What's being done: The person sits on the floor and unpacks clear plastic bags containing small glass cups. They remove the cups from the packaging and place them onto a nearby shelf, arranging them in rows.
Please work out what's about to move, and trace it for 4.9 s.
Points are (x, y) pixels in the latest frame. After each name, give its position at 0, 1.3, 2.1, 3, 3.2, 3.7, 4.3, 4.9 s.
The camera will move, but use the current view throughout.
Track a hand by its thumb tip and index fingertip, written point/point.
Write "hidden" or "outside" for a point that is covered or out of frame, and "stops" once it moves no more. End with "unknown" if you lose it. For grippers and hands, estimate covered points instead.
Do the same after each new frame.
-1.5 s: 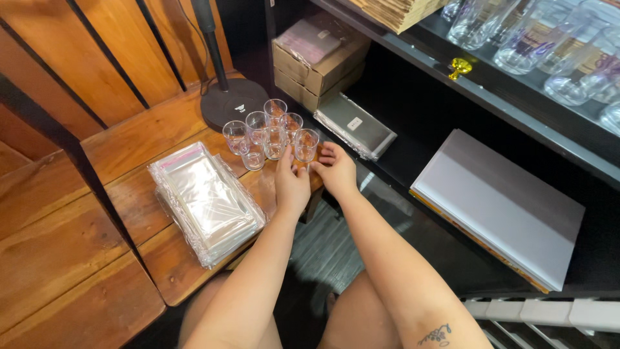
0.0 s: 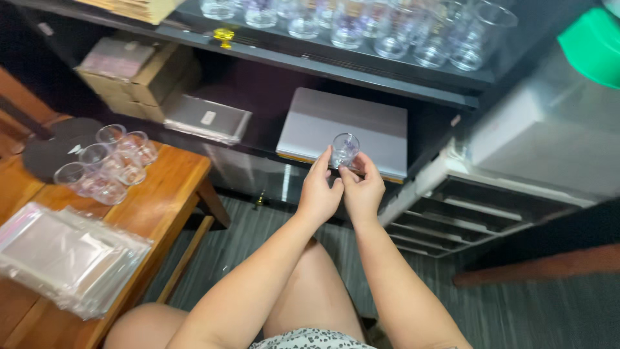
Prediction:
small clear shot glass: (344, 151) (397, 157) stops
small clear shot glass: (105, 189) (105, 189) (105, 189) (100, 183) (106, 185) (154, 198) (295, 159) (361, 150)
left hand: (339, 181)/(329, 148) (379, 172)/(376, 145) (142, 191)/(107, 190) (119, 185)/(83, 188) (127, 187)/(94, 193) (168, 209)/(133, 202) (286, 180)/(280, 157) (358, 164)/(354, 142)
right hand: (341, 166)/(359, 153) (391, 178)/(412, 166) (211, 177)/(209, 169) (124, 192)/(119, 174) (131, 195)/(124, 177) (162, 211)/(157, 181) (287, 174)/(306, 153) (358, 165)/(377, 151)

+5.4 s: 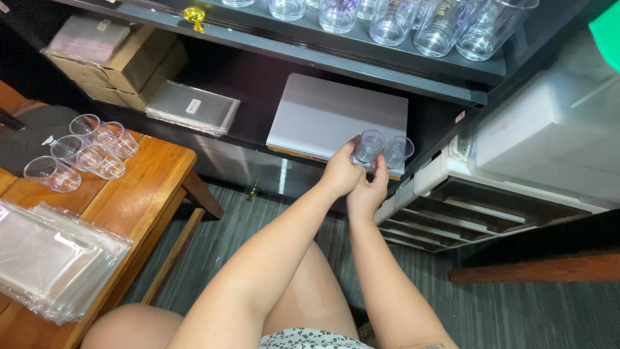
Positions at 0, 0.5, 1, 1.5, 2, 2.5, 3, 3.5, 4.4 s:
small clear shot glass: (102, 162) (102, 162) (102, 162) (102, 162) (95, 161) (100, 161) (121, 163) (250, 150) (338, 139)
left hand: (356, 162)/(359, 138) (358, 166)/(359, 139) (246, 154)/(229, 132) (99, 169)/(74, 168) (92, 188)/(85, 172) (99, 181)/(86, 167) (117, 183)/(99, 165) (238, 184)/(229, 150) (333, 155)/(324, 131)
right hand: (362, 169)/(383, 153) (362, 171)/(381, 159) (304, 163)/(309, 154) (160, 169)/(158, 158) (99, 179)/(109, 155) (101, 177)/(106, 155) (122, 180)/(128, 159) (246, 168)/(260, 152) (330, 152)/(348, 147)

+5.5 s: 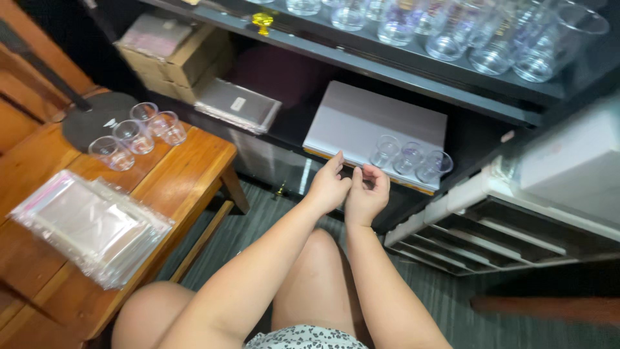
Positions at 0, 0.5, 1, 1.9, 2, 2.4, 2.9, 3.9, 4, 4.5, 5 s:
small clear shot glass: (169, 128) (169, 128) (169, 128) (166, 137) (175, 138) (254, 147) (344, 155) (355, 151) (356, 151) (359, 148) (354, 151)
left hand: (347, 181)/(339, 155) (228, 164)/(216, 144) (173, 153)/(164, 147) (170, 160)/(151, 135) (176, 166)/(158, 138) (243, 180)/(237, 146) (332, 180)/(331, 150) (350, 168)/(342, 145) (352, 168)/(344, 145) (354, 172)/(344, 147) (293, 170)/(293, 158)
right hand: (358, 169)/(365, 168) (239, 160)/(242, 157) (178, 145)/(184, 137) (160, 152)/(173, 128) (171, 154)/(183, 130) (247, 166)/(266, 144) (335, 170)/(357, 157) (349, 164)/(368, 158) (350, 164)/(367, 159) (354, 167)/(364, 162) (289, 166)/(292, 162)

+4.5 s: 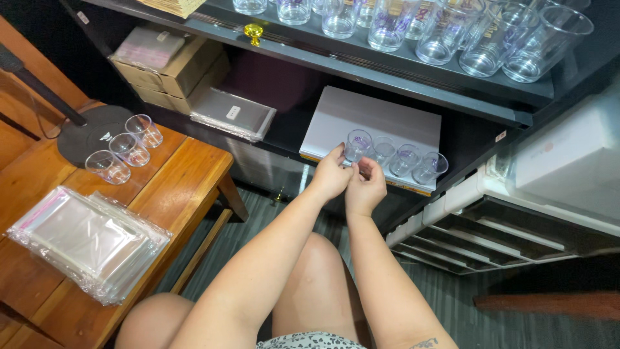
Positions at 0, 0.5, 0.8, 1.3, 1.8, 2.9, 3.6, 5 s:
small clear shot glass: (108, 167) (108, 167) (108, 167) (108, 167) (110, 168) (233, 154) (321, 141) (330, 141)
left hand: (354, 169)/(343, 145) (294, 168)/(294, 157) (213, 183)/(214, 170) (83, 191)/(60, 163) (106, 183)/(85, 164) (225, 173)/(208, 149) (324, 155)/(308, 133) (273, 174)/(268, 167)
right hand: (354, 164)/(363, 159) (290, 165)/(293, 161) (208, 178)/(210, 170) (103, 195)/(118, 168) (103, 188)/(112, 161) (225, 170)/(237, 152) (314, 163)/(333, 146) (289, 169)/(293, 164)

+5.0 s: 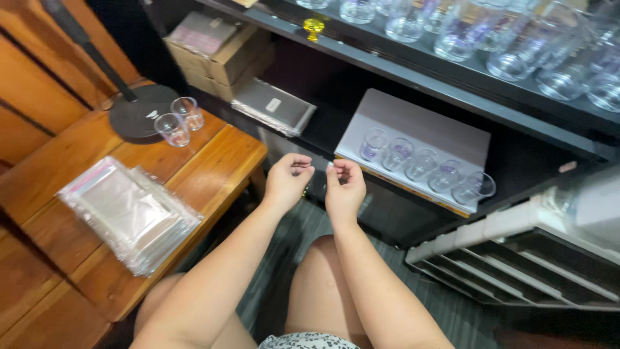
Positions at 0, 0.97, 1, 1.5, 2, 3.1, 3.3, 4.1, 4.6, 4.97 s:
small clear shot glass: (172, 130) (172, 130) (166, 125) (166, 126) (225, 132) (322, 131) (325, 129) (331, 123) stops
left hand: (313, 168)/(309, 161) (160, 138)/(143, 118) (160, 138)/(144, 117) (161, 138)/(152, 119) (216, 143)/(214, 123) (316, 142)/(313, 121) (318, 141)/(314, 129) (309, 144)/(317, 133) (222, 137)/(225, 128) (156, 128)/(143, 116)
right hand: (330, 166)/(335, 162) (168, 142)/(181, 123) (166, 142)/(180, 122) (162, 139)/(169, 122) (219, 146)/(230, 129) (302, 148)/(328, 134) (303, 151)/(318, 135) (302, 149)/(321, 132) (260, 154)/(256, 148) (198, 132)/(200, 123)

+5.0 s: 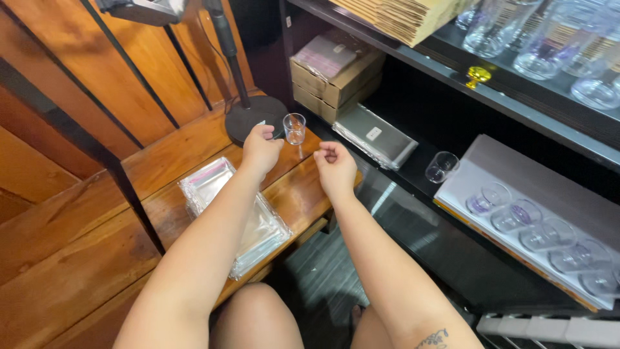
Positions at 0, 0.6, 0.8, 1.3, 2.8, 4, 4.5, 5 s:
small clear shot glass: (294, 129) (296, 126) (299, 128) (371, 156) (424, 159) (406, 157) stops
left hand: (282, 142)/(271, 129) (301, 138)/(293, 120) (304, 139)/(300, 121) (369, 168)/(366, 144) (422, 179)/(414, 167) (345, 238)/(345, 227) (303, 254)/(300, 247) (195, 200)/(199, 192)
right hand: (318, 153)/(322, 145) (290, 133)/(301, 121) (292, 136)/(303, 123) (363, 167)/(383, 155) (413, 181)/(422, 171) (344, 236)/(337, 219) (296, 253)/(290, 236) (243, 235)/(241, 222)

